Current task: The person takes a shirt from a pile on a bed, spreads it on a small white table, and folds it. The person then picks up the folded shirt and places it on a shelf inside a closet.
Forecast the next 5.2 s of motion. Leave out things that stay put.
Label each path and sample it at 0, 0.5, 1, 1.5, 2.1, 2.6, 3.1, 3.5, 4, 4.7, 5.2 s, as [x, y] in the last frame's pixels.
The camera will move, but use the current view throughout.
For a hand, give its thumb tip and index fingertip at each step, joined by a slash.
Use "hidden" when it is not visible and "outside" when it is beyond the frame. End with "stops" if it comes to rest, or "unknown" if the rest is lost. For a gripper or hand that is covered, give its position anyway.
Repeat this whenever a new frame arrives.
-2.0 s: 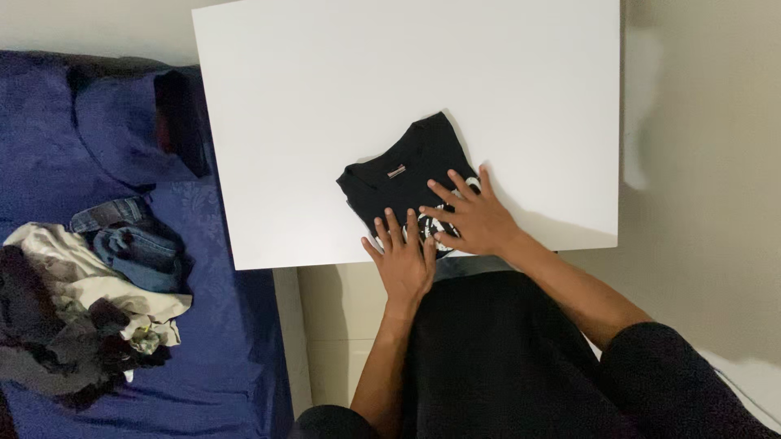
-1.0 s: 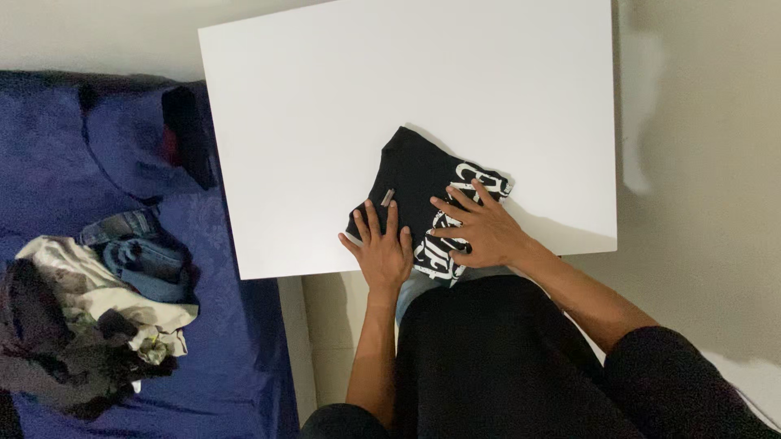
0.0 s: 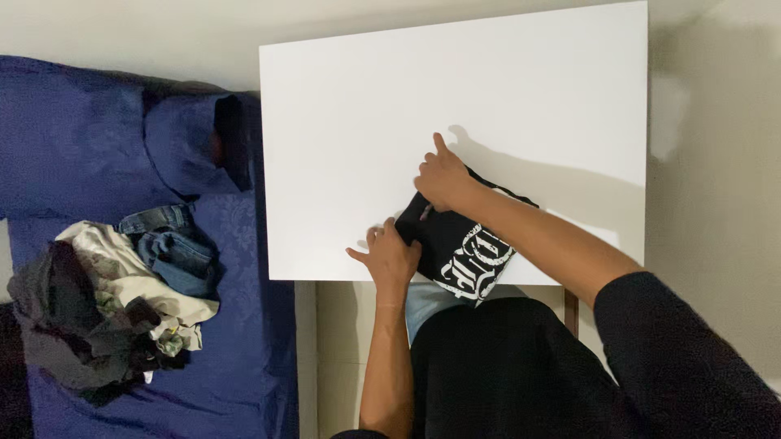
black T-shirt with white lettering: [460, 234] [472, 239] [470, 244] [396, 272] [346, 437] outside outside outside outside outside outside
left hand: [417, 244]/[388, 217] [418, 244]/[403, 228] [420, 257]/[410, 253] [374, 311]/[361, 305] outside outside outside outside outside outside outside
right hand: [442, 198]/[436, 187] [462, 196]/[449, 191] [477, 200]/[477, 192] [440, 246]/[432, 229] [384, 433]/[361, 405] outside outside outside outside outside outside

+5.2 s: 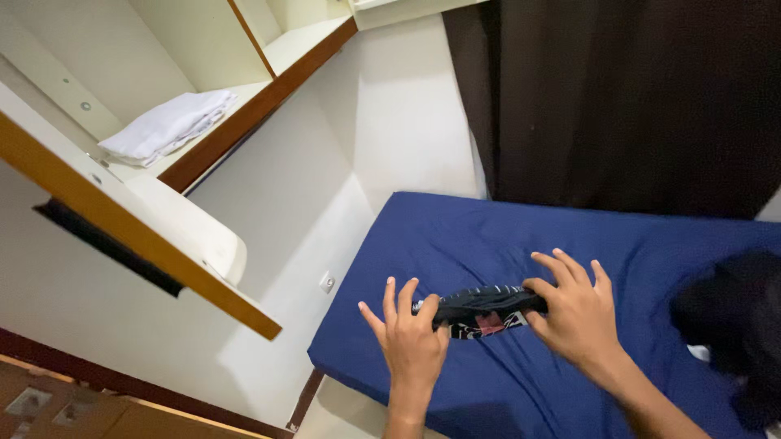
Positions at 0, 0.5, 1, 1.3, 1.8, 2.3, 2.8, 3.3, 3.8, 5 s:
black T-shirt with white lettering: [481, 311] [419, 265] [364, 220] [333, 192] [268, 143] [206, 108] [183, 95] [160, 93] [172, 119] [165, 107]
left hand: [442, 320]/[438, 299] [387, 279]/[379, 259] [329, 234]/[323, 215] [303, 212]/[296, 191] [250, 162]/[230, 151] [172, 113]/[149, 99] [128, 81]/[103, 72] [101, 84]/[79, 71] [120, 116]/[95, 110] [163, 138]/[146, 128]
right hand: [529, 313]/[526, 284] [456, 266]/[455, 242] [401, 220]/[395, 202] [368, 183]/[357, 167] [293, 131]/[284, 112] [236, 85]/[217, 67] [197, 61]/[176, 43] [169, 56]/[150, 39] [165, 85]/[154, 75] [212, 113]/[195, 101]

